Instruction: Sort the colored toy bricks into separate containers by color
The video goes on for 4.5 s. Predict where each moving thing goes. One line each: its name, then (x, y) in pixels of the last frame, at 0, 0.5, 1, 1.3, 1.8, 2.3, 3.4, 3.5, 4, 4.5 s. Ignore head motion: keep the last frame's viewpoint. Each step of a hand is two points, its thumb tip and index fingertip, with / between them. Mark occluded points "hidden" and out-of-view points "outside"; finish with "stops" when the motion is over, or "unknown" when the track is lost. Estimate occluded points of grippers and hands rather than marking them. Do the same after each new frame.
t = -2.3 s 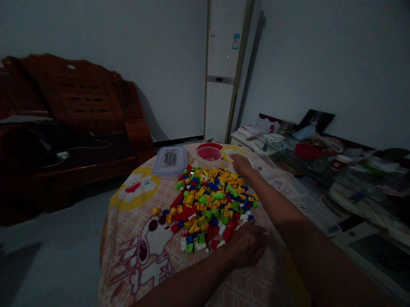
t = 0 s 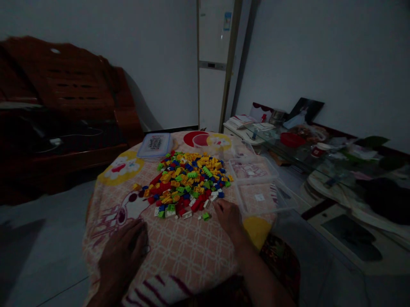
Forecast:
clear rectangular plastic container: (265, 198) (265, 198) (265, 198) (265, 198) (265, 198) (265, 198) (251, 201) (251, 200) stops
small green brick: (206, 216) (206, 216) (206, 216) (206, 216) hidden hidden (241, 222) (249, 227) stops
left hand: (145, 236)/(144, 226) (148, 235)/(150, 225) (147, 233)/(150, 225) (182, 223)/(187, 215) (212, 214)/(215, 208) (216, 196)/(219, 191) (231, 201)/(237, 192) (230, 203)/(236, 195) (201, 184)/(204, 175) (202, 183)/(202, 177)
right hand: (215, 203)/(216, 211) (217, 203)/(217, 210) (212, 202)/(216, 209) (214, 203)/(216, 210) (215, 205)/(215, 209) (229, 202)/(229, 204) (270, 188)/(270, 184) (267, 188)/(267, 185) (263, 189)/(264, 186) (264, 189)/(265, 186)

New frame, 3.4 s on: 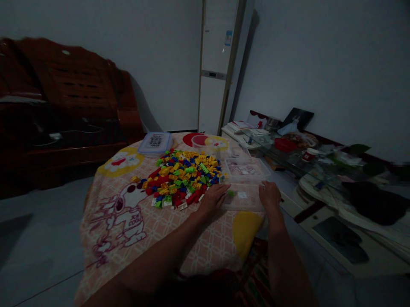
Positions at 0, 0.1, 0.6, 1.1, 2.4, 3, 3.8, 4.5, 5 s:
small green brick: (231, 194) (245, 198) stops
green rectangular brick: hidden hidden (203, 168) (202, 170) (230, 200) stops
long green brick: hidden hidden hidden hidden hidden (205, 167) (231, 182) (237, 195) (237, 195)
left hand: (225, 194)/(231, 186) (225, 196)/(230, 190) (197, 178)/(201, 170) (198, 177)/(199, 172) (213, 185)/(218, 181) (209, 177)/(210, 170) (229, 193)/(232, 188) (158, 178)/(161, 173) (168, 179)/(169, 175)

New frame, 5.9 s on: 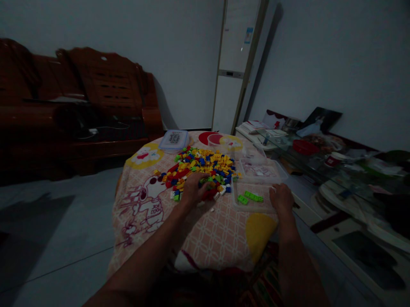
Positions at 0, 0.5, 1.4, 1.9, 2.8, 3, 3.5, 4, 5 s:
green square brick: (176, 197) (176, 197) (176, 197) (176, 200) (230, 191) (234, 194) (241, 202) stops
left hand: (208, 182)/(208, 177) (228, 193)/(233, 186) (172, 190)/(175, 191) (178, 202)/(180, 196) (235, 193)/(234, 190) (245, 197)/(247, 187) (190, 181)/(192, 179) (191, 181)/(193, 180) (220, 190)/(221, 188)

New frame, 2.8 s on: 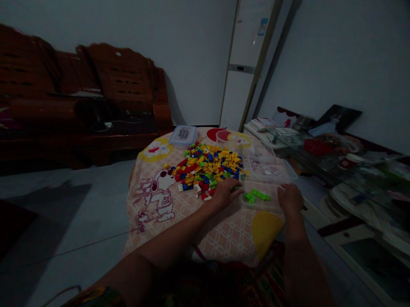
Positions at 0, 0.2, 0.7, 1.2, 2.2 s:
green square brick: (237, 188) (240, 191) (247, 200) stops
left hand: (242, 191)/(241, 187) (252, 195)/(254, 185) (198, 176)/(200, 174) (199, 176)/(201, 175) (228, 186)/(228, 185)

